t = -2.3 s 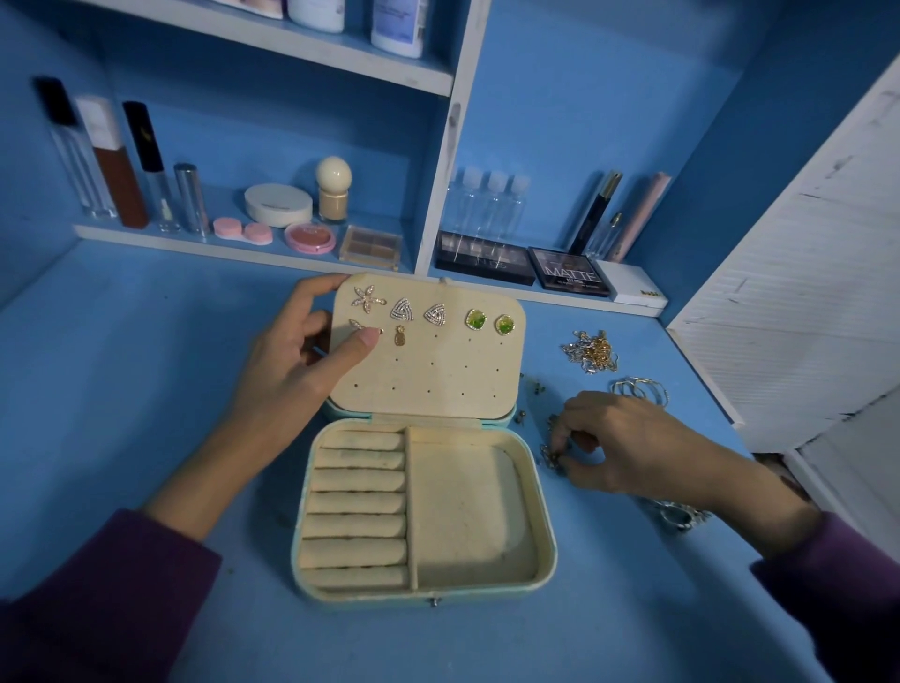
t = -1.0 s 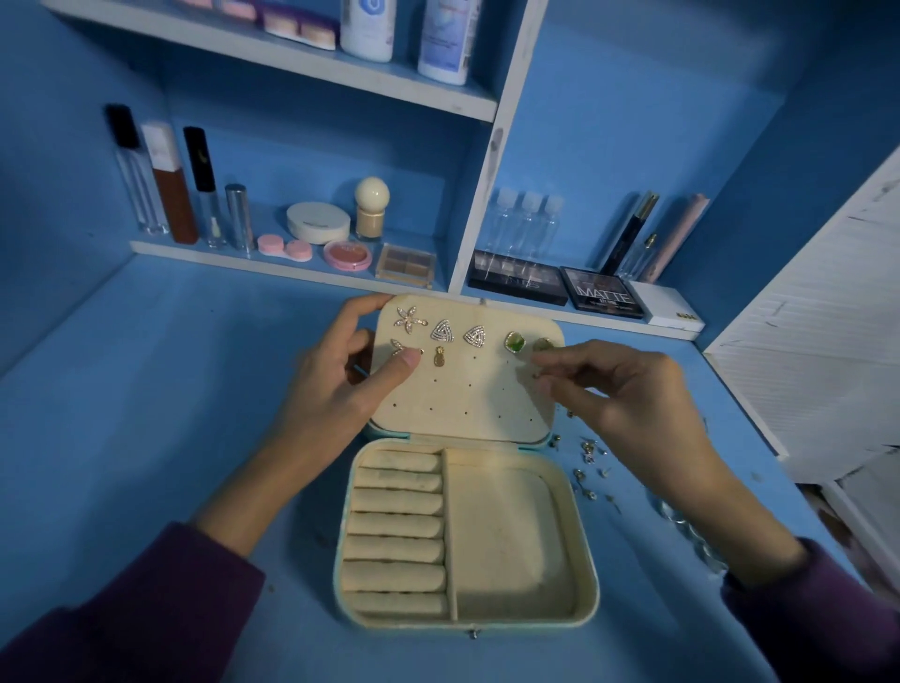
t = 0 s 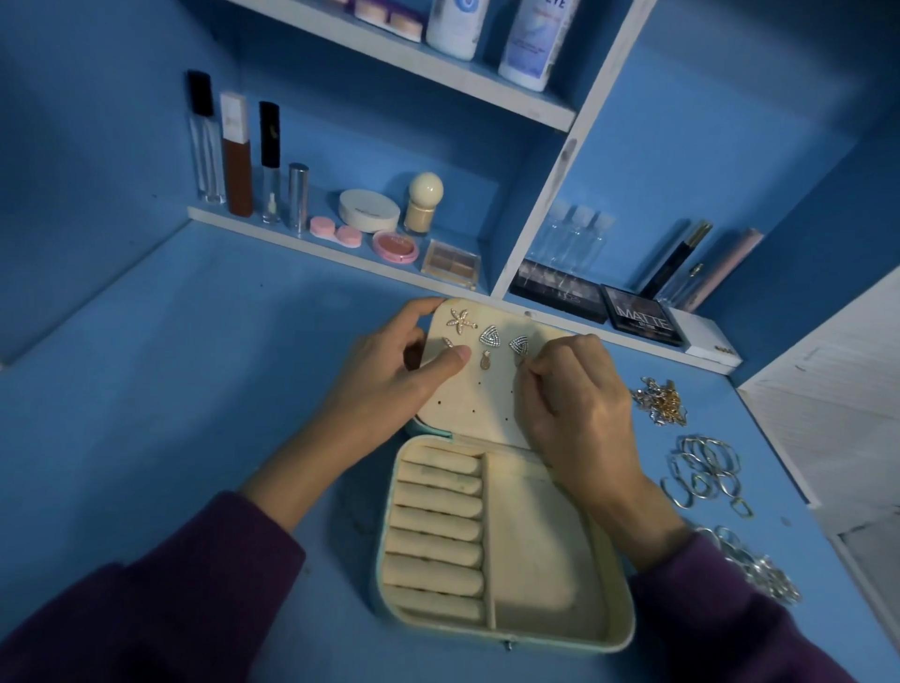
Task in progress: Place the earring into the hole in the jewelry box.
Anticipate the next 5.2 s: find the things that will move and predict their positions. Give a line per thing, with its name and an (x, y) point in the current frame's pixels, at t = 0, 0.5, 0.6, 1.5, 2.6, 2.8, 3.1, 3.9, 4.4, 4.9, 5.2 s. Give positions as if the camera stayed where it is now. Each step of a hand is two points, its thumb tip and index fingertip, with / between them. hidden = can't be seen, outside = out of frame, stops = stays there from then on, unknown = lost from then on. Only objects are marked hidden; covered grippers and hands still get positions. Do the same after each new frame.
left hand: (468, 346)/(468, 307) (468, 347)/(465, 303) (468, 347)/(465, 303) (467, 348)/(466, 305) (464, 356)/(466, 308) (472, 359)/(467, 310) (482, 361)/(467, 308) (467, 359)/(469, 307) (483, 361)/(470, 307) (469, 358)/(471, 306) (469, 359)/(471, 306)
right hand: (540, 357)/(541, 375) (529, 355)/(532, 375) (533, 359)/(534, 376) (540, 373)/(533, 362) (642, 406)/(618, 400) (628, 418)/(611, 416) (626, 417)/(613, 420) (617, 422)/(608, 416) (612, 422)/(610, 422) (619, 420)/(611, 418) (626, 423)/(615, 423)

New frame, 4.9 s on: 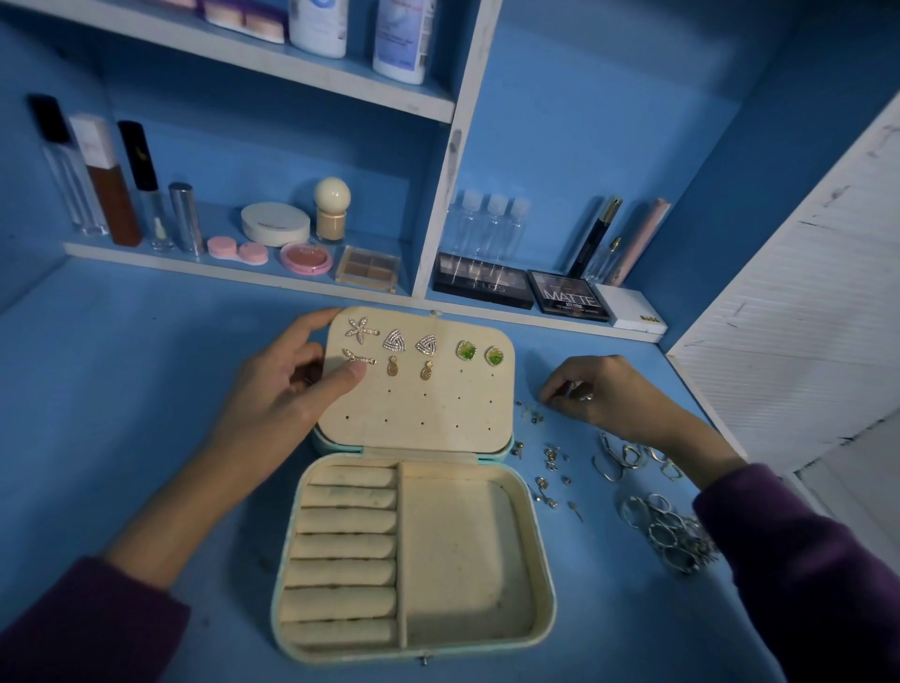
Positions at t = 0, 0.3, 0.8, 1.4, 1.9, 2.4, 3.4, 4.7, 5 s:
cream perforated earring panel of the jewelry box: (418, 380) (418, 381) (418, 382) (417, 381) (425, 379) (434, 385) (445, 488) (441, 501) (440, 506)
left hand: (364, 369)/(364, 314) (364, 370)/(365, 313) (363, 370)/(364, 314) (380, 375)/(363, 316) (397, 359)/(362, 322) (449, 376)/(416, 308) (399, 457)/(390, 482) (400, 461)/(390, 487) (404, 468)/(389, 489)
right hand: (549, 404)/(540, 403) (556, 406)/(543, 408) (555, 403)/(544, 402) (549, 404)/(545, 405) (516, 307)/(513, 308) (509, 312)/(503, 309) (446, 473)/(430, 466) (441, 478)/(425, 483) (433, 490)/(418, 491)

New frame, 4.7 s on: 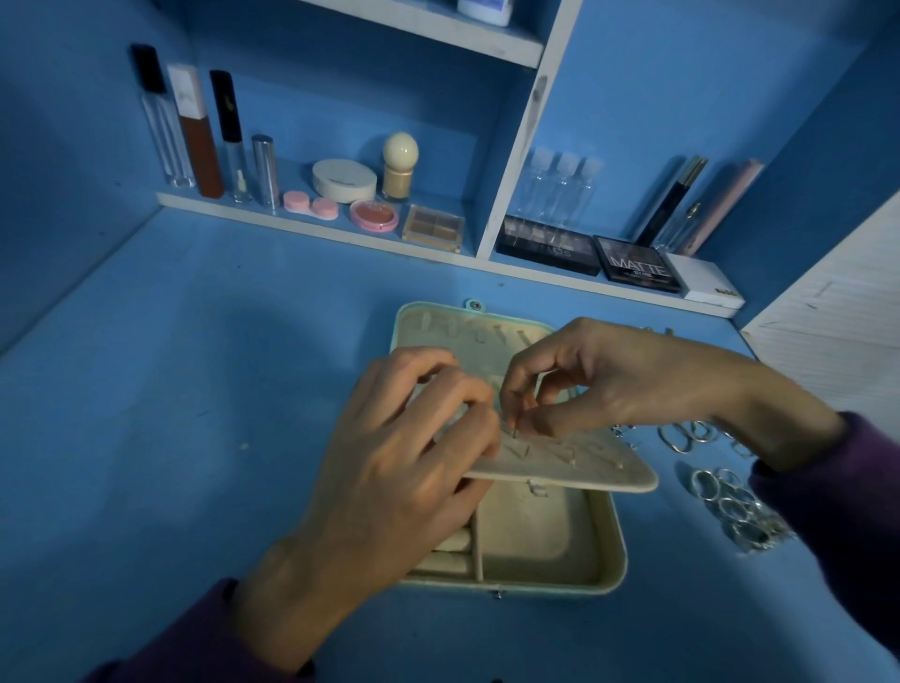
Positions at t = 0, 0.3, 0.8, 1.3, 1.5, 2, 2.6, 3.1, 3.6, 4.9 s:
cream perforated earring panel of the jewelry box: (527, 445) (527, 449) (533, 433) (519, 344) (509, 336) (513, 332) (508, 334) stops
small heart stud earring: hidden hidden hidden hidden hidden hidden (612, 446) (627, 394) (586, 370) (548, 327)
left hand: (484, 406)/(479, 427) (491, 411)/(477, 429) (475, 399)/(487, 413) (524, 352)/(478, 217) (512, 316)/(466, 229) (470, 293)/(461, 235) (462, 294)/(458, 241) (474, 288)/(459, 240) (475, 289)/(462, 239) (481, 292)/(466, 240)
right hand: (518, 428)/(505, 430) (514, 437)/(498, 436) (549, 375)/(535, 375) (637, 290)/(585, 322) (626, 304)/(573, 326) (646, 393)/(629, 387) (612, 449)/(600, 445) (620, 407)/(617, 402) (578, 382)/(577, 367) (562, 336)/(556, 332)

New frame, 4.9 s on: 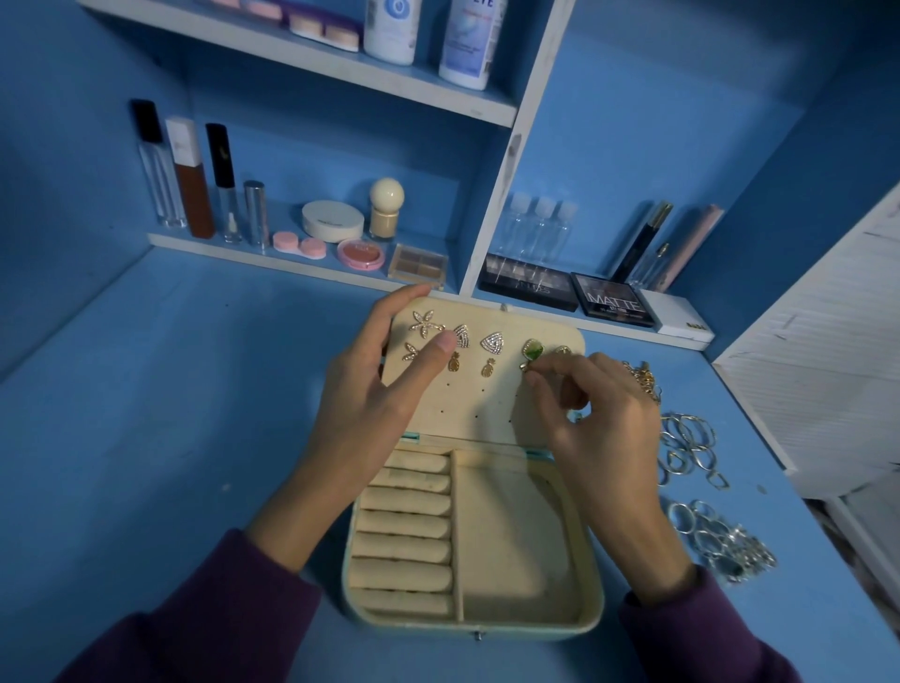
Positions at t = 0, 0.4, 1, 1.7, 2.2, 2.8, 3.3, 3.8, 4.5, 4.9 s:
right hand: (538, 375)/(533, 371) (540, 384)/(530, 383) (536, 376)/(535, 377) (544, 375)/(545, 383) (611, 374)/(599, 375) (591, 406)/(577, 406) (590, 403)/(576, 402) (579, 404)/(571, 401) (584, 407)/(581, 404) (587, 404)/(580, 402)

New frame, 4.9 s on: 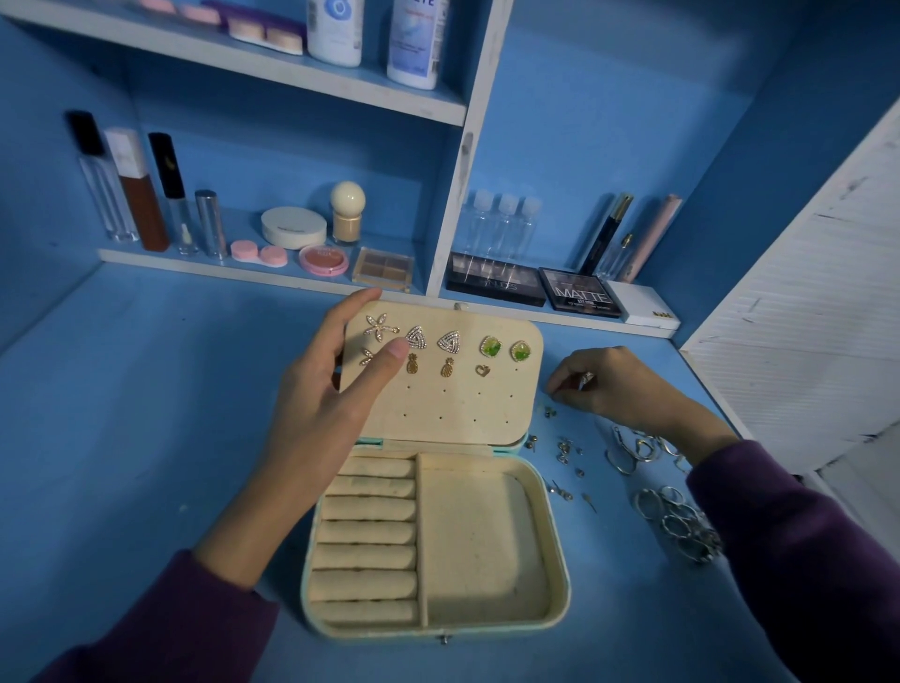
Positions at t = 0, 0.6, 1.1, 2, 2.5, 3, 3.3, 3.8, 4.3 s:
right hand: (557, 398)/(548, 397) (556, 396)/(546, 396) (553, 396)/(544, 396) (552, 395)/(547, 395) (555, 400)/(550, 401) (554, 401)/(550, 399) (551, 398)/(549, 396) (552, 403)/(548, 400) (551, 367)/(548, 372)

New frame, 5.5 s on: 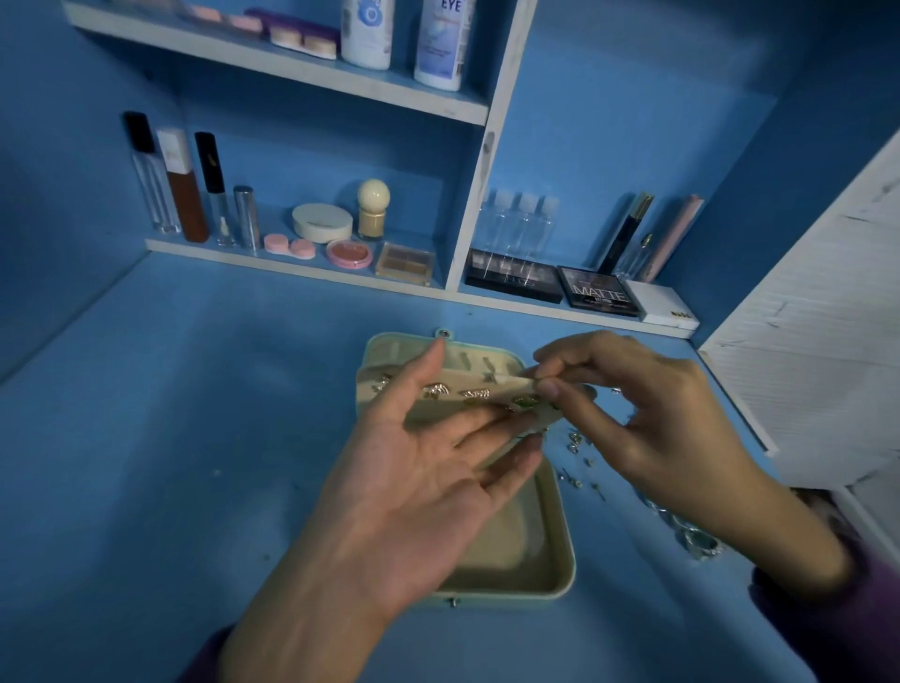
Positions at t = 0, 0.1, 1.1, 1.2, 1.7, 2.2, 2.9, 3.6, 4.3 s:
cream perforated earring panel of the jewelry box: (464, 390) (469, 404) (454, 463) (454, 463) (456, 464) (455, 465) (455, 469) stops
left hand: (445, 344)/(530, 395) (448, 355)/(538, 399) (419, 463)/(524, 456) (419, 463)/(524, 457) (419, 463)/(526, 464) (415, 464)/(523, 464) (417, 471)/(514, 473) (418, 482)/(512, 472) (432, 473)/(519, 473)
right hand: (544, 380)/(535, 378) (546, 403)/(536, 401) (513, 464)/(501, 459) (512, 464)/(502, 461) (513, 460)/(503, 459) (511, 468)/(498, 463) (536, 406)/(519, 407) (502, 408)/(473, 402) (499, 423)/(474, 422)

